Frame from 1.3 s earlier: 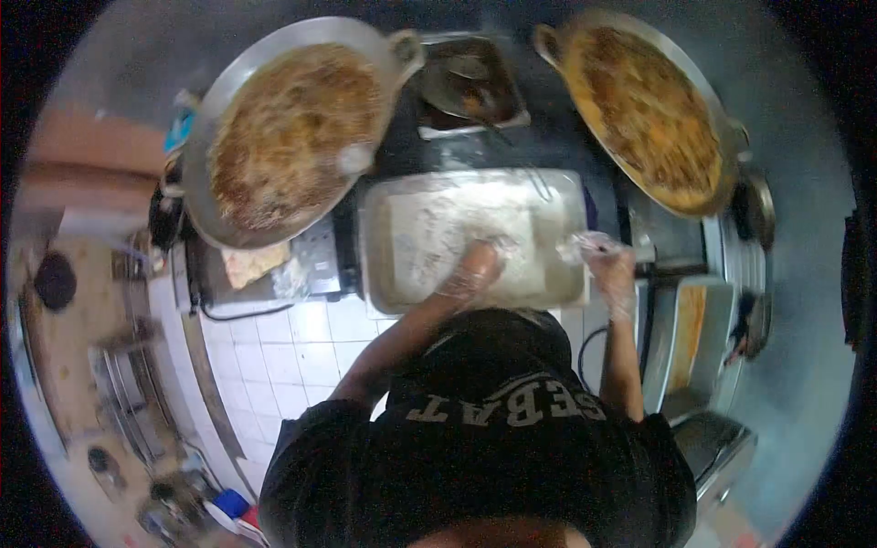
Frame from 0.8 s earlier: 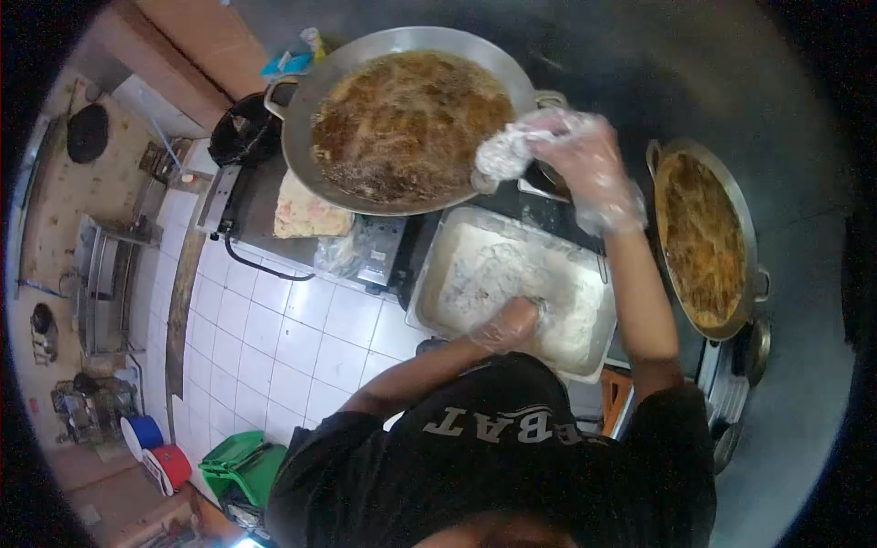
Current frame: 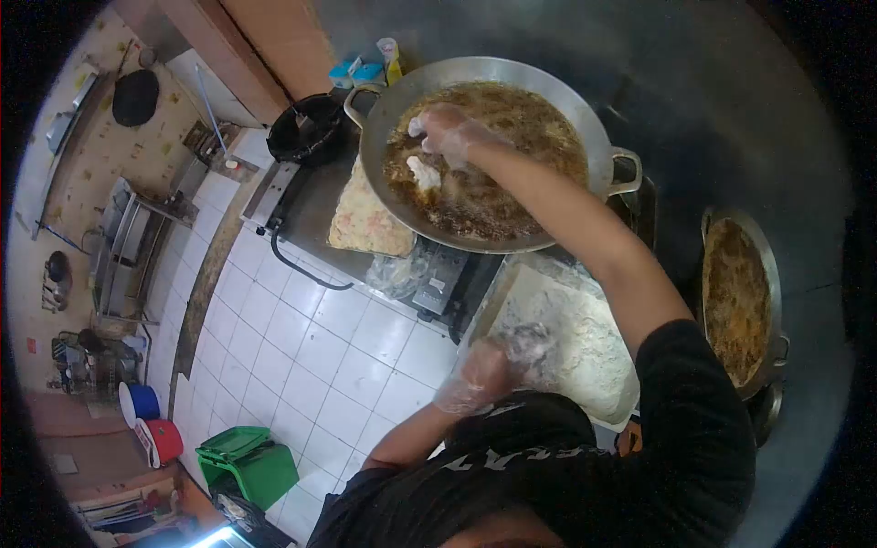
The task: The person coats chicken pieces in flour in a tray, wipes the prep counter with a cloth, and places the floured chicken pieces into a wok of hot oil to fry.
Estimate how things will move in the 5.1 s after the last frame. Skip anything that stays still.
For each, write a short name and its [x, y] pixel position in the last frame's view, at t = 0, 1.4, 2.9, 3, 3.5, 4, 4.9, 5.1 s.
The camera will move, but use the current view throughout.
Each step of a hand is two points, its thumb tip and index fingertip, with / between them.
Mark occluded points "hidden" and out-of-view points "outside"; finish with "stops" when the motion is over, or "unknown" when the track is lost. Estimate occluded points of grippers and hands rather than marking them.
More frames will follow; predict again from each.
floured chicken piece: hidden hidden [627, 194] [598, 162] [572, 125] hidden hidden hidden
floured chicken piece: hidden hidden [549, 337] [549, 345] [563, 346] [527, 105] hidden hidden
left hand: [528, 357]/[544, 343] [543, 322]/[551, 308] [556, 355]/[564, 318] [550, 363]/[560, 331] [549, 363]/[560, 342] [519, 106]/[517, 85] [559, 275]/[561, 259] [501, 357]/[510, 349]
right hand: [432, 145]/[425, 135] [595, 367]/[607, 365] [641, 194]/[644, 190] [610, 156]/[616, 153] [591, 107]/[591, 102] [615, 380]/[611, 375] [572, 372]/[571, 371] [549, 377]/[550, 371]

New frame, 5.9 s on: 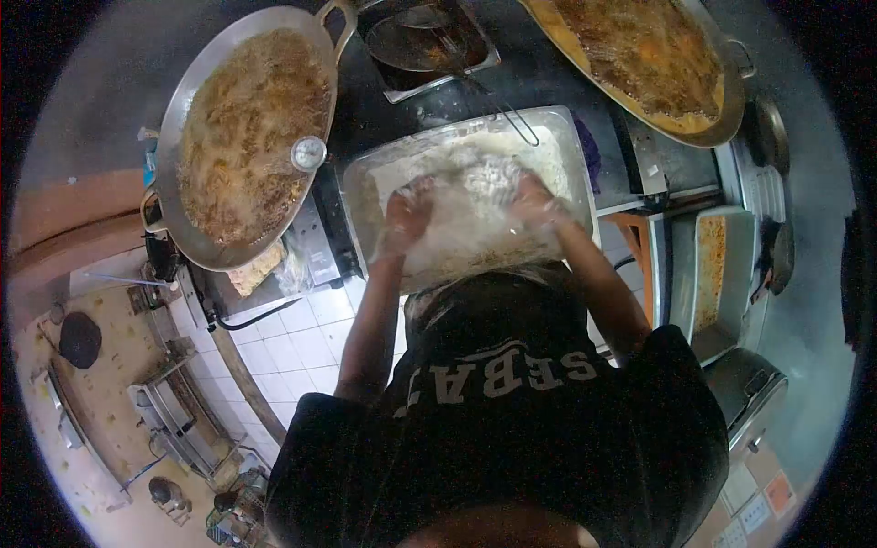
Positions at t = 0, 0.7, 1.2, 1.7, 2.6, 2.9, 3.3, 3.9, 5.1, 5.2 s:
floured chicken piece: hidden hidden hidden hidden hidden [509, 174] [533, 183] [469, 144] hidden hidden
floured chicken piece: hidden hidden hidden hidden hidden [437, 184] [448, 180] [433, 208] [259, 290] [223, 271]
left hand: [434, 207]/[424, 181] [461, 212]/[449, 197] [437, 191]/[438, 179] [419, 257]/[418, 243] [398, 203]/[398, 185] [433, 196]/[428, 175] [433, 186]/[443, 176] [435, 217]/[427, 201] [275, 294]/[256, 291] [226, 276]/[209, 271]
right hand: [499, 200]/[498, 166] [499, 174]/[496, 158] [473, 182]/[480, 166] [515, 213]/[506, 207] [520, 189]/[521, 167] [505, 185]/[508, 169] [540, 190]/[539, 176] [497, 149]/[486, 117] [396, 138]/[386, 133] [457, 168]/[447, 162]

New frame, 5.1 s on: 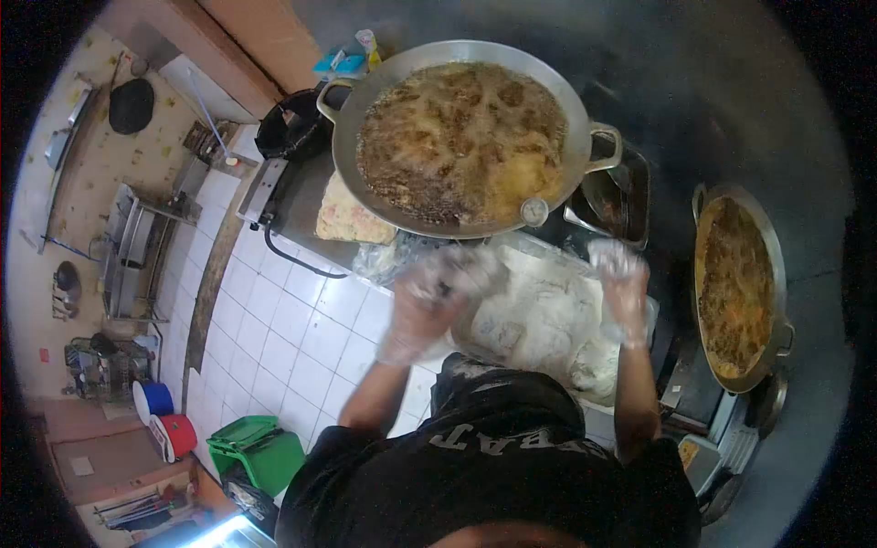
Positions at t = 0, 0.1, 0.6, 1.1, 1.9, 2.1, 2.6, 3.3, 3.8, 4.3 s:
floured chicken piece: [473, 271] [453, 228] [424, 182] hidden hidden hidden hidden hidden hidden hidden
left hand: [480, 286]/[477, 271] [448, 233]/[444, 215] [400, 168]/[384, 164] [489, 339]/[492, 325] [550, 282]/[554, 269] [546, 305]/[553, 296] [496, 318]/[505, 304] [549, 307]/[552, 294] [529, 311]/[538, 300] [533, 332]/[539, 316]
right hand: [606, 263]/[598, 253] [608, 307]/[602, 298] [584, 363]/[589, 356] [545, 364]/[564, 338] [576, 315]/[584, 287] [560, 313]/[574, 302] [574, 353]/[567, 351] [588, 341]/[593, 330] [580, 348]/[587, 333] [615, 352]/[620, 340]

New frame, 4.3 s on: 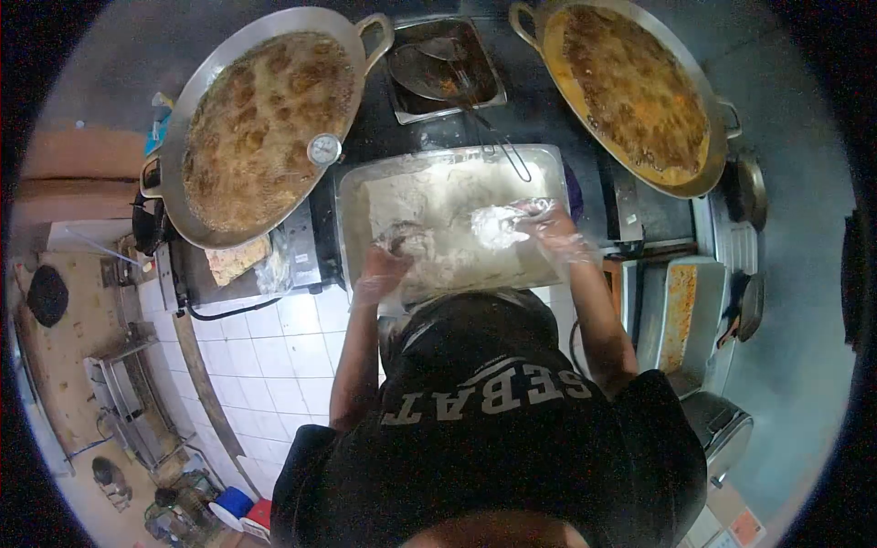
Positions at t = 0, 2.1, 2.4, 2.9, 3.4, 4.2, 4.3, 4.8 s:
floured chicken piece: [495, 226] [307, 40] [307, 40] [307, 40] [307, 40] hidden hidden hidden
floured chicken piece: [408, 242] [207, 91] [201, 110] hidden hidden hidden hidden hidden
left hand: [414, 254]/[412, 235] [189, 99]/[184, 107] [165, 109]/[158, 110] [380, 259]/[375, 254] [443, 263]/[439, 244] [434, 239]/[439, 223] [422, 242]/[428, 226] [433, 268]/[442, 251]
right hand: [513, 225]/[514, 209] [500, 283]/[494, 275] [526, 270]/[523, 255] [451, 245]/[452, 215] [445, 268]/[455, 218] [456, 242]/[453, 227] [464, 246]/[460, 228] [461, 261]/[456, 247]

